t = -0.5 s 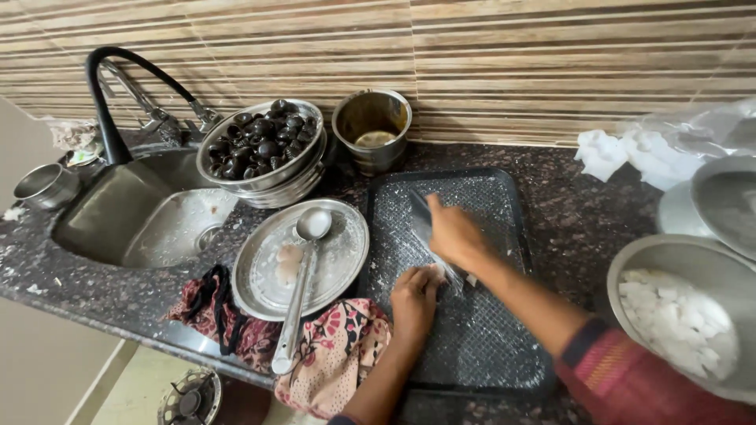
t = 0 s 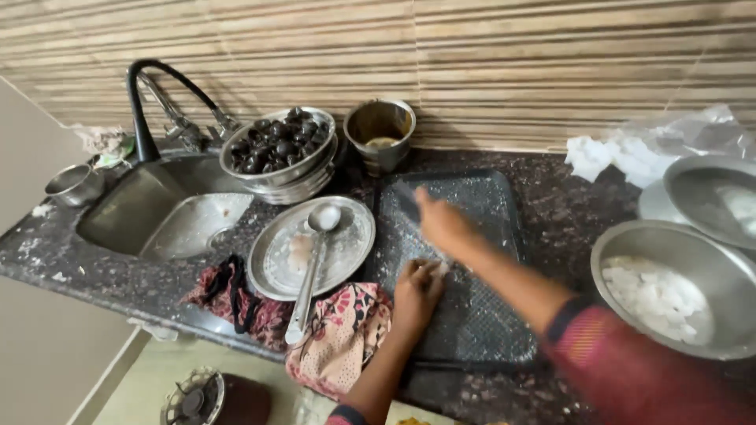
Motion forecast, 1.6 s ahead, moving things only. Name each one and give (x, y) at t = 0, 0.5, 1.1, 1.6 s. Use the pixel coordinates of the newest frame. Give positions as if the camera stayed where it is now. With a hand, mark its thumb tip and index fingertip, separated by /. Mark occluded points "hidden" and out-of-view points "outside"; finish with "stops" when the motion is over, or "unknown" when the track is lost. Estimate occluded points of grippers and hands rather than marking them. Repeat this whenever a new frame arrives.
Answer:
dark-bladed knife: (412, 210) (438, 242) (413, 227) (399, 224)
right hand: (426, 220)/(422, 203) (450, 259)/(454, 227) (428, 236)/(425, 215) (420, 233)/(411, 212)

